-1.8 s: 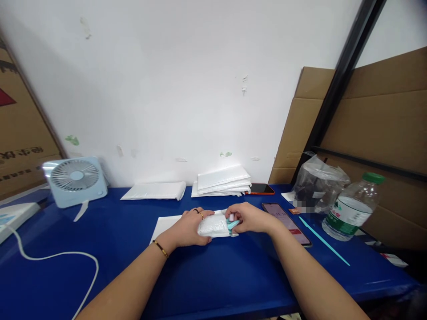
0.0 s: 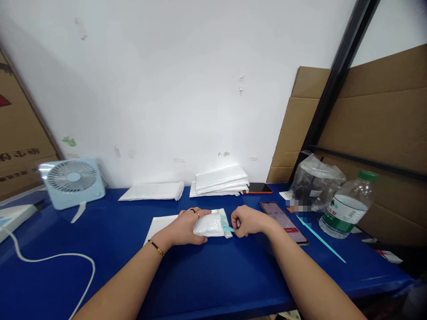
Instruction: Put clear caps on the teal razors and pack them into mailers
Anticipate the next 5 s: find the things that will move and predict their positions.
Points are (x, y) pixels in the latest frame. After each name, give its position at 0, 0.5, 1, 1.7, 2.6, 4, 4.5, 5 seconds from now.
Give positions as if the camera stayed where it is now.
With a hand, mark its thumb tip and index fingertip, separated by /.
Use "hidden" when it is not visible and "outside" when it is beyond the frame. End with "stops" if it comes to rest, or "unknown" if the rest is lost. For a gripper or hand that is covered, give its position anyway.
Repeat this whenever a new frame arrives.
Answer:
white bubble mailer: (197, 226) (196, 226) (196, 229) (205, 220) (212, 267) (217, 173) stops
white bubble mailer: (153, 190) (153, 190) (153, 190) (153, 190) (153, 190) (147, 189) (152, 192) (173, 182)
left hand: (206, 243)/(212, 212) (207, 243)/(213, 213) (203, 246)/(218, 218) (210, 229)/(208, 215) outside (152, 195)/(156, 195) (146, 181)/(155, 180) (179, 175)/(181, 171)
right hand: (243, 235)/(239, 232) (231, 227)/(227, 220) (235, 229)/(221, 222) (224, 207)/(224, 205) outside (171, 193)/(173, 193) (210, 195)/(200, 197) (216, 202)/(211, 204)

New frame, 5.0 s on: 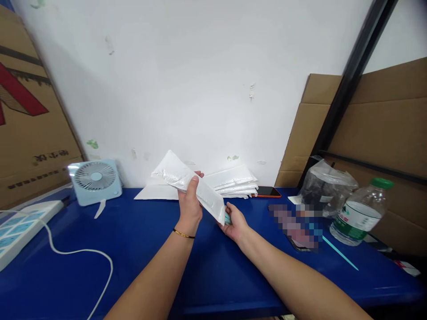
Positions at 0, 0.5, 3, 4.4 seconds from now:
white bubble mailer: (190, 184) (187, 189) (150, 221) (150, 221)
bunch of teal razors: (228, 218) (230, 230) stops
left hand: (196, 178)/(197, 173) (192, 182)/(191, 177) (218, 215)/(218, 216) (213, 212)/(212, 212)
right hand: (226, 203)/(222, 205) (241, 200)/(246, 212) unknown

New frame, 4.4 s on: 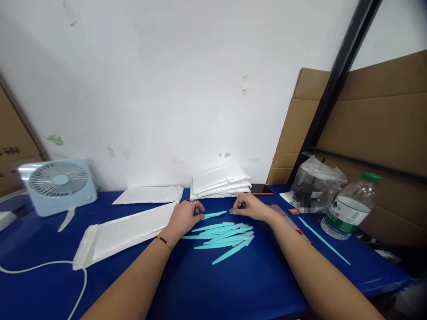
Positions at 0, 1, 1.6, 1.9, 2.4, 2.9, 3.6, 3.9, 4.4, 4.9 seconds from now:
left hand: (204, 216)/(202, 215) (215, 227)/(211, 228) (214, 228)/(208, 230) (209, 221)/(203, 220) (213, 224)/(209, 228) (215, 233)/(209, 232) (214, 232)/(208, 232) (211, 225)/(206, 224) (215, 230)/(211, 233) (220, 235)/(215, 236)
right hand: (234, 215)/(235, 213) (238, 226)/(239, 223) (239, 225)/(240, 222) (247, 223)/(245, 218) (242, 223)/(243, 220) (240, 234)/(240, 229) (231, 233)/(231, 230) (242, 225)/(241, 219) (242, 230)/(242, 229) (244, 236)/(244, 231)

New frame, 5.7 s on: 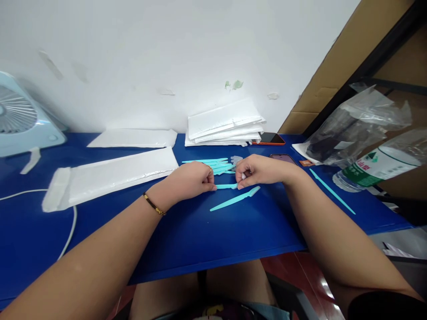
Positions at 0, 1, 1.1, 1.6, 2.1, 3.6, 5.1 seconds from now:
pile of clear caps: (236, 161) (236, 161) (244, 166) hidden hidden hidden hidden
left hand: (216, 187)/(208, 188) (215, 182)/(210, 180) (218, 179)/(215, 166) unknown
right hand: (241, 190)/(241, 186) (245, 178)/(244, 171) (242, 167)/(239, 156) unknown

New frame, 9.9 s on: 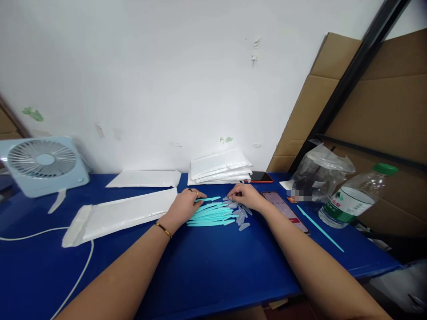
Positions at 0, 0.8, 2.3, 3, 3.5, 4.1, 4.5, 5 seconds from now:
teal razor: (209, 199) (209, 197) (212, 197) (211, 198) (212, 197) (213, 192) (214, 187) (214, 187)
clear razor cap: (227, 198) (231, 196) (232, 185) (227, 193) (225, 194) (226, 195) (228, 191) hidden
right hand: (230, 197)/(227, 197) (231, 199)/(228, 198) (234, 190)/(232, 186) (230, 195)/(227, 189) (228, 196)/(224, 194) (229, 194)/(227, 193) (234, 204)/(235, 203) (229, 203)/(229, 203)

